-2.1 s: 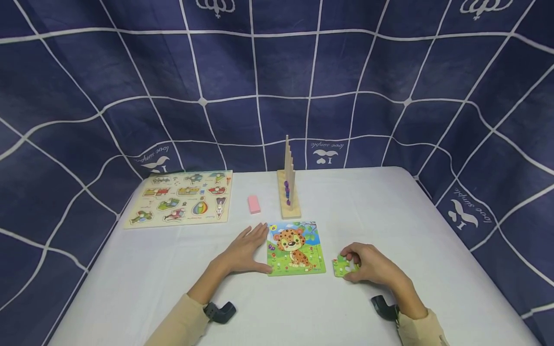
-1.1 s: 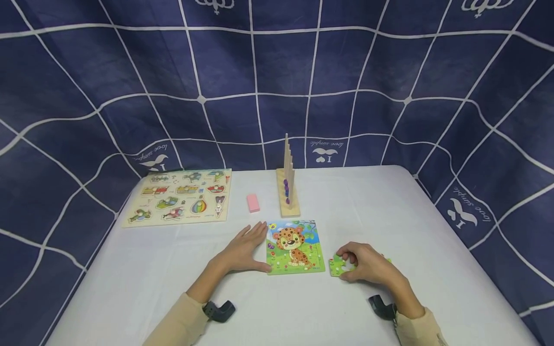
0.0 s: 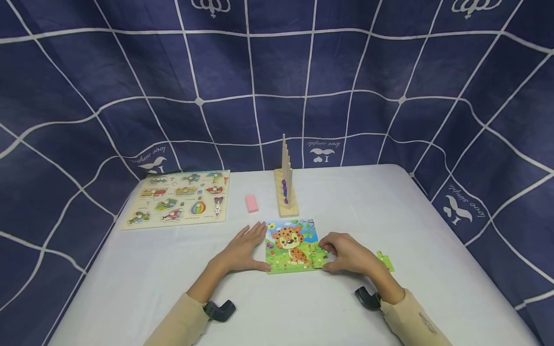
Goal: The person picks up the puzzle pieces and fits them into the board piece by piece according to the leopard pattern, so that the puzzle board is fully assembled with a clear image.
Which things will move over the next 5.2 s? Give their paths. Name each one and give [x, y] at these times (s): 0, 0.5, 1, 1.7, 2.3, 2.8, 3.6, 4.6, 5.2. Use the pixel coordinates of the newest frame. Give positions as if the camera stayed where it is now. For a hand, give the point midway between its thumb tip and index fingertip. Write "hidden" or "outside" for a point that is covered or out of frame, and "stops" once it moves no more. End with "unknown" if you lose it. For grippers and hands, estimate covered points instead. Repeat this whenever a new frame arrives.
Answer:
green grass puzzle piece: [319, 258] [303, 257] [286, 259] [279, 260] stops
right hand: [320, 262] [301, 261] [282, 263] [276, 263] [274, 262] [276, 263] [276, 264] [278, 262] [293, 263]

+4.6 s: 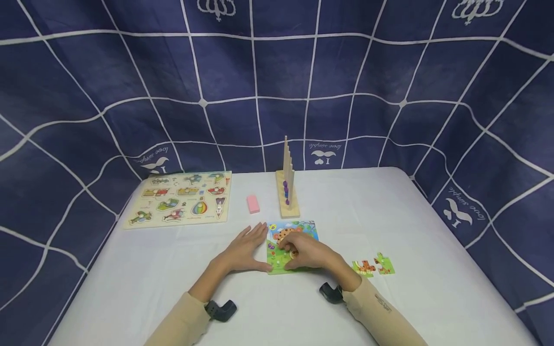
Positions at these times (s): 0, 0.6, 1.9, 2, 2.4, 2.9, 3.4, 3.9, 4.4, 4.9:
orange leopard body puzzle piece: [364, 268] [364, 268] [363, 268] [363, 268] [363, 268] [363, 266] [363, 266] [358, 264] [344, 258] [318, 254]
right hand: [279, 262] [295, 264] [359, 272] [362, 273] [368, 275] [368, 275] [368, 274] [364, 270] [350, 265] [323, 260]

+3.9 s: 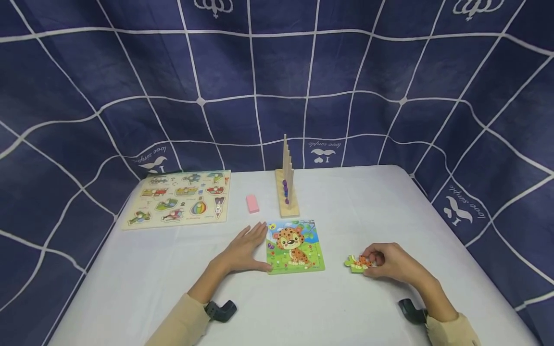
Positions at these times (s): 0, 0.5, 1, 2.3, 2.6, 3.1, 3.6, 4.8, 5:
orange leopard body puzzle piece: [358, 263] [345, 258] [319, 254] [297, 257] stops
right hand: [364, 270] [351, 265] [324, 260] [297, 264] stops

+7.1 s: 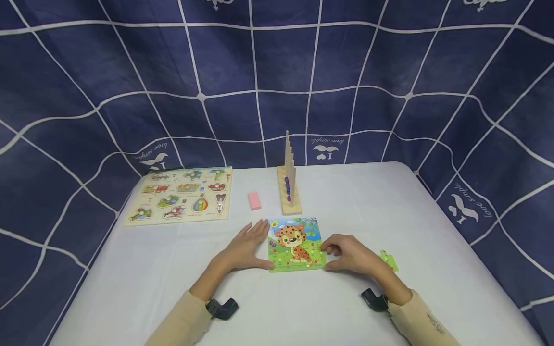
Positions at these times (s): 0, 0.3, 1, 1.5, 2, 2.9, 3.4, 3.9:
green puzzle piece with orange patch: [389, 261] [389, 260] [388, 258] [388, 261] [389, 262] [390, 259] [379, 254] [357, 253]
right hand: [322, 263] [347, 261] [383, 265] [386, 267] [388, 269] [389, 266] [378, 261] [356, 258]

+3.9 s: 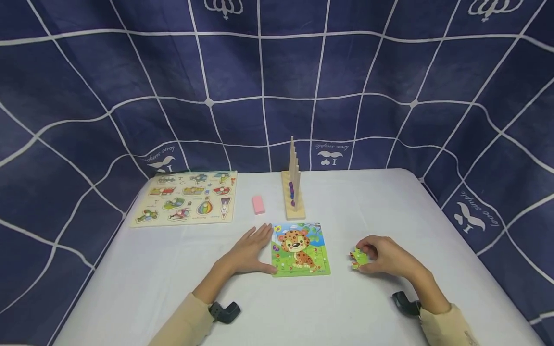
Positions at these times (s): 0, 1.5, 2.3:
green puzzle piece with orange patch: [360, 259] [319, 259] [320, 259]
right hand: [359, 264] [312, 263] [312, 263]

